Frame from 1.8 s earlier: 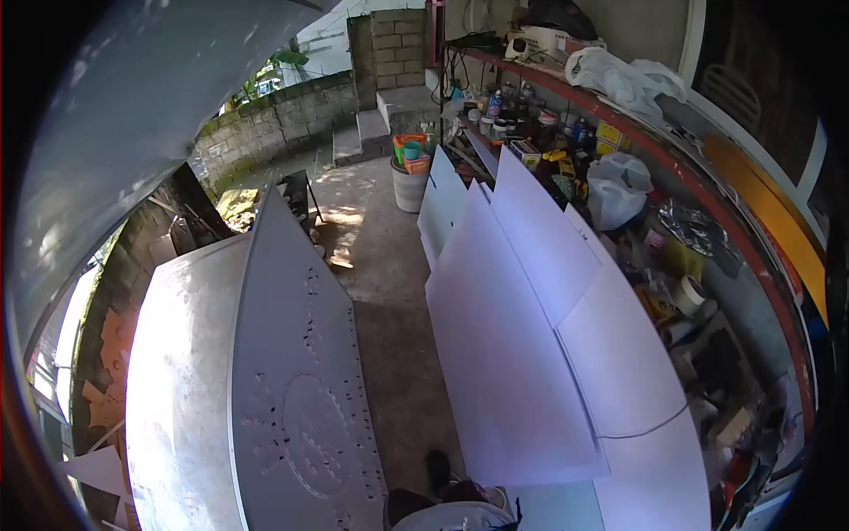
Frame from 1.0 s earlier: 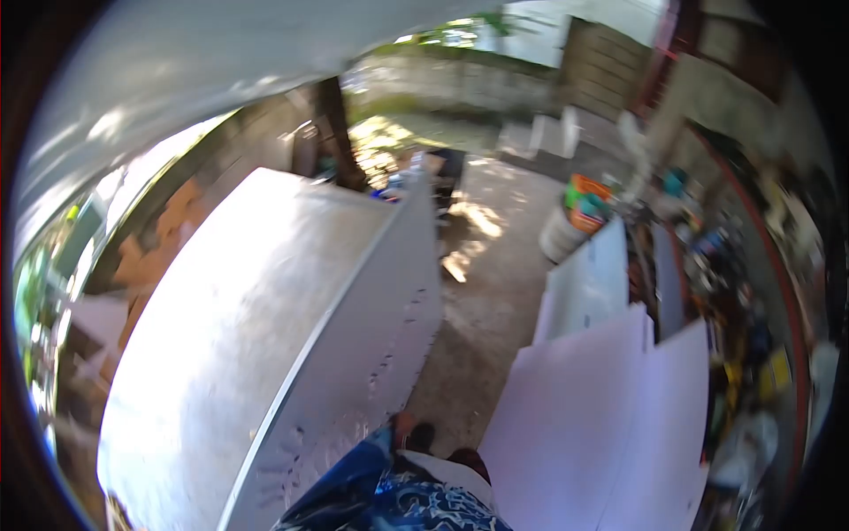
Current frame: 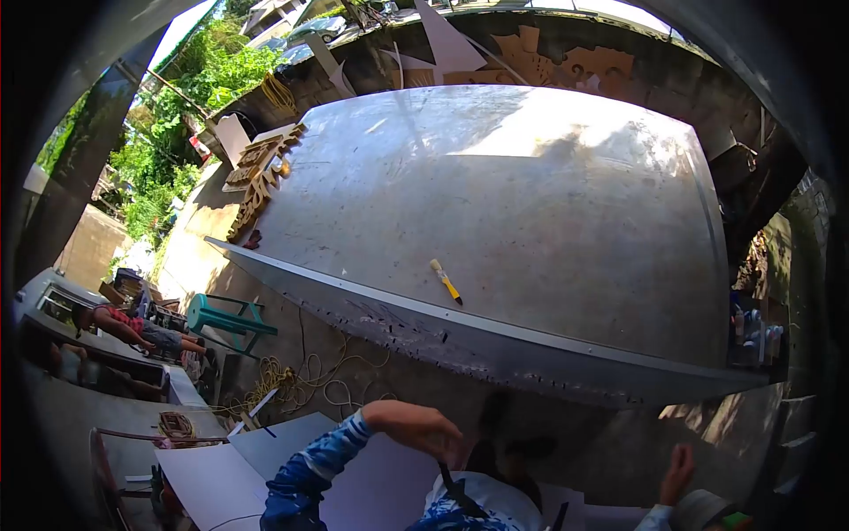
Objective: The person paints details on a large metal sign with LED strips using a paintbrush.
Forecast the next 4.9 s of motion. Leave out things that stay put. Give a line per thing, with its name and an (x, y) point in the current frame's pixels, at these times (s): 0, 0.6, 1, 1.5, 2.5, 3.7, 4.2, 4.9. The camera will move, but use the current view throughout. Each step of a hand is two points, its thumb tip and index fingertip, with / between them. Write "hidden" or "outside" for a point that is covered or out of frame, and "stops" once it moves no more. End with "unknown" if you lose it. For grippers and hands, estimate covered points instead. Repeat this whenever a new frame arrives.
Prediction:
yellow-handled paintbrush: (446, 281) (446, 281) (446, 255) (270, 239) (524, 369) (669, 417) (541, 407) (678, 449)
left hand: (447, 452)/(458, 446) (454, 292)/(434, 299) (438, 272)/(431, 277) (282, 246)/(279, 243) (538, 384)/(536, 376) (652, 433)/(658, 417) (544, 411)/(537, 410) (658, 457)/(664, 447)
right hand: (690, 429)/(686, 437) (632, 330)/(634, 341) (635, 328)/(632, 344) (629, 327)/(630, 340) (640, 319)/(632, 306) (635, 502)/(635, 503) outside (630, 527)/(626, 528)

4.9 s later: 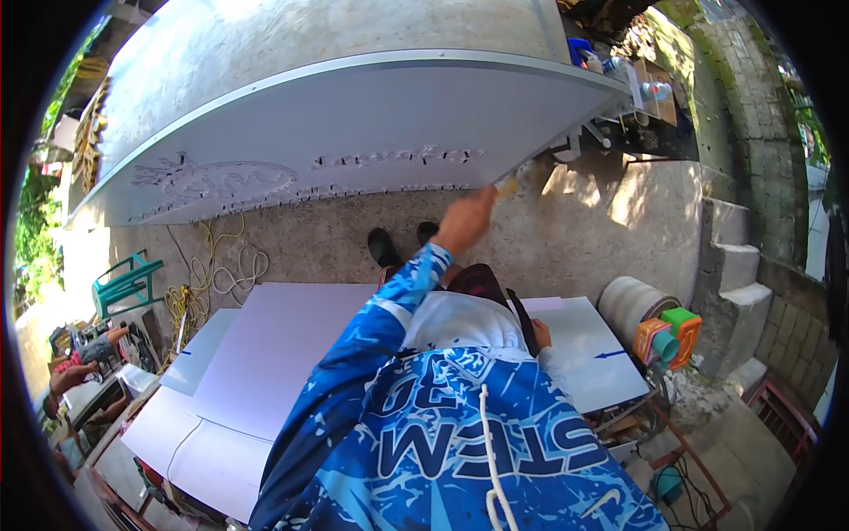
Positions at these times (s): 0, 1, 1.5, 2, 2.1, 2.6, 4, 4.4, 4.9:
yellow-handled paintbrush: (504, 189) (168, 216) (169, 167) (129, 208) (138, 213) (103, 235) (151, 210) (173, 218) (130, 242)
left hand: (487, 207)/(491, 193) (184, 208)/(191, 207) (167, 192)/(169, 192) (131, 227)/(132, 224) (138, 226)/(139, 224) (109, 236)/(111, 238) (151, 220)/(154, 221) (175, 227)/(179, 229) (133, 240)/(135, 241)
right hand: (526, 318)/(522, 319) (491, 270)/(491, 270) (242, 73)/(245, 72) (174, 76)/(209, 70) (179, 74)/(214, 72) (190, 81)/(217, 82) (108, 142)/(122, 136) (110, 142)/(123, 138) (114, 138)/(128, 136)

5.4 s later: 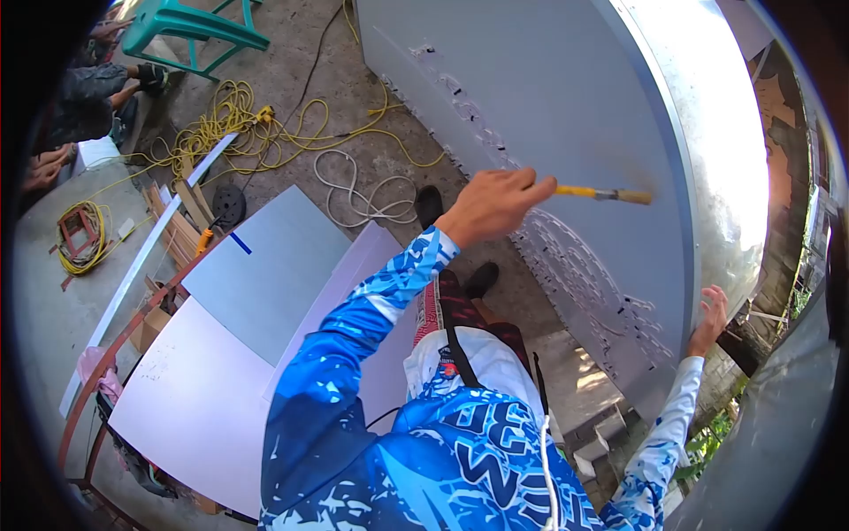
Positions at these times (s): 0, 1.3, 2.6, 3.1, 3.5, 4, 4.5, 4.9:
yellow-handled paintbrush: (584, 192) (508, 328) (523, 299) (536, 295) (521, 289) (531, 293) (543, 310) (540, 302)
left hand: (527, 178)/(534, 164) (501, 341)/(499, 336) (524, 306)/(522, 306) (531, 301)/(530, 301) (519, 293)/(517, 292) (528, 300)/(527, 299) (536, 313)/(534, 312) (533, 309)/(531, 307)
right hand: (721, 295)/(705, 292) (583, 390)/(583, 387) (562, 372)/(574, 361) (589, 363)/(600, 355) (590, 360)/(601, 352) (588, 355)/(599, 348) stops

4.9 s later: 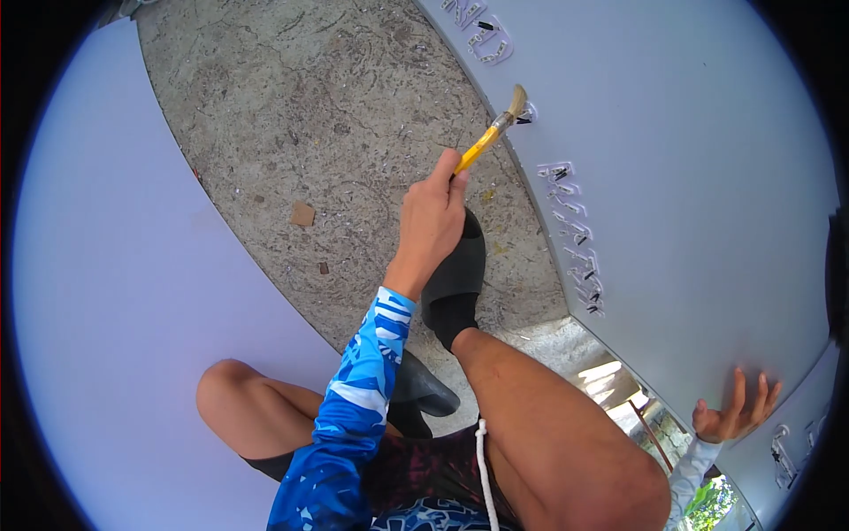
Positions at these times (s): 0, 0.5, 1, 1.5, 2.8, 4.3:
yellow-handled paintbrush: (488, 137) (455, 145) (473, 148) (484, 150) (529, 214) (544, 255)
left hand: (455, 169)/(449, 167) (448, 180)/(437, 182) (464, 185)/(459, 182) (463, 192)/(457, 191) (499, 249)/(495, 241) (511, 272)/(505, 271)

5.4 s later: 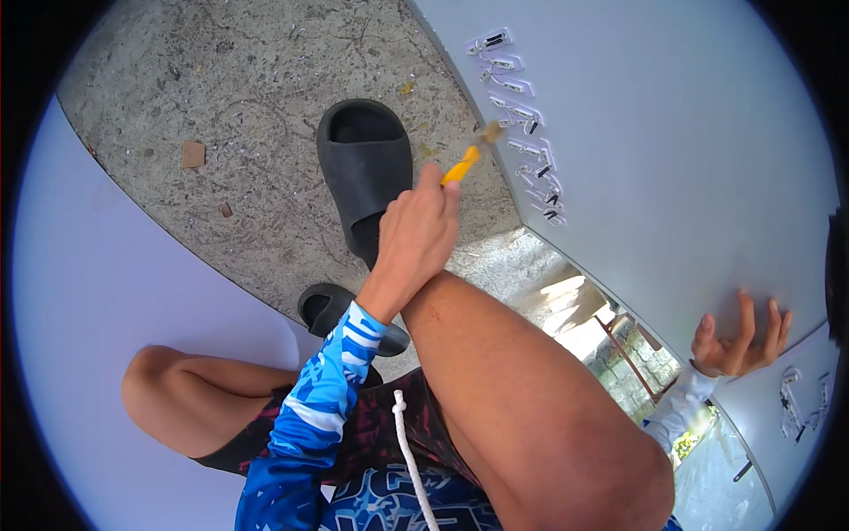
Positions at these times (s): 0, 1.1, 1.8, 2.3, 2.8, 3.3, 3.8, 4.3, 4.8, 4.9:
yellow-handled paintbrush: (468, 158) (483, 167) (375, 77) (435, 100) (432, 113) (411, 84) outside outside outside outside
left hand: (455, 184)/(440, 189) (455, 185)/(446, 194) (377, 117)/(380, 128) (415, 115)/(407, 127) (399, 104)/(389, 109) (372, 66)/(360, 77) outside/(328, 5) outside/(335, 10) (478, 59)/(473, 102) (490, 41)/(485, 82)

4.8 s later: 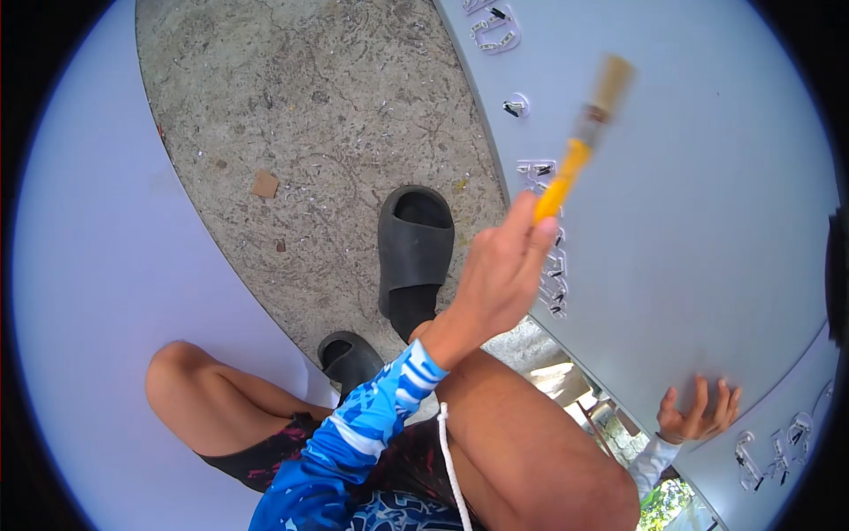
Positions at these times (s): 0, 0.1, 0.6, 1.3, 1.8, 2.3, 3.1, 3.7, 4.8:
yellow-handled paintbrush: (574, 157) (573, 154) (536, 68) (753, 225) (710, 134) (654, 320) (496, 228) (481, 203) outside
left hand: (543, 212)/(529, 234) (550, 194)/(538, 218) (543, 116)/(557, 151) (717, 240)/(675, 256) (673, 197)/(654, 215) (615, 299)/(596, 297) (473, 244)/(459, 256) (462, 213)/(448, 222) (373, 5)/(376, 36)
right hand: (673, 388)/(703, 375) (673, 388)/(703, 376) (672, 387)/(700, 377) (664, 396)/(691, 385) (666, 409)/(686, 395) (651, 442)/(696, 400) (678, 407)/(685, 393) (680, 402)/(685, 383) (688, 395)/(687, 378)

